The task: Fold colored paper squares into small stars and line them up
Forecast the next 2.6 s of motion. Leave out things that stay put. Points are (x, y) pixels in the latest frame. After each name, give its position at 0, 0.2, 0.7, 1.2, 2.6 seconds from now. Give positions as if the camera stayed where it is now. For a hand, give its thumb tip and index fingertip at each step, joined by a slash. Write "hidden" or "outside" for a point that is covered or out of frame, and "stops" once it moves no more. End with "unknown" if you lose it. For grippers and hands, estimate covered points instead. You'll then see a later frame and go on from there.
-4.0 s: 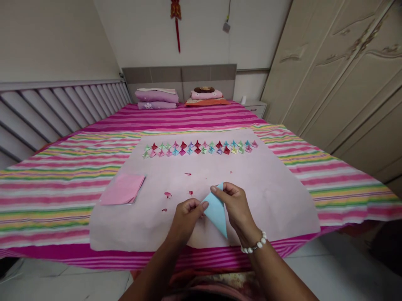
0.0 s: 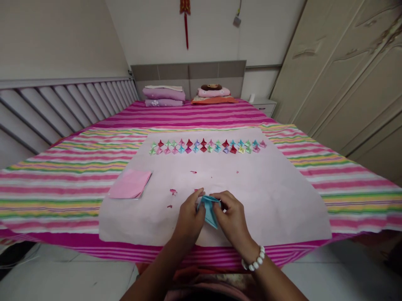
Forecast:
light blue paper square: (210, 209) (209, 206) (210, 205) (207, 215) (215, 197)
left hand: (204, 205)/(205, 190) (201, 206)/(207, 190) (204, 213)/(208, 194) (208, 195)/(209, 200) (209, 201)/(200, 184)
right hand: (216, 203)/(207, 198) (218, 201)/(211, 197) (223, 199)/(215, 198) (207, 206)/(210, 189) (214, 202)/(217, 207)

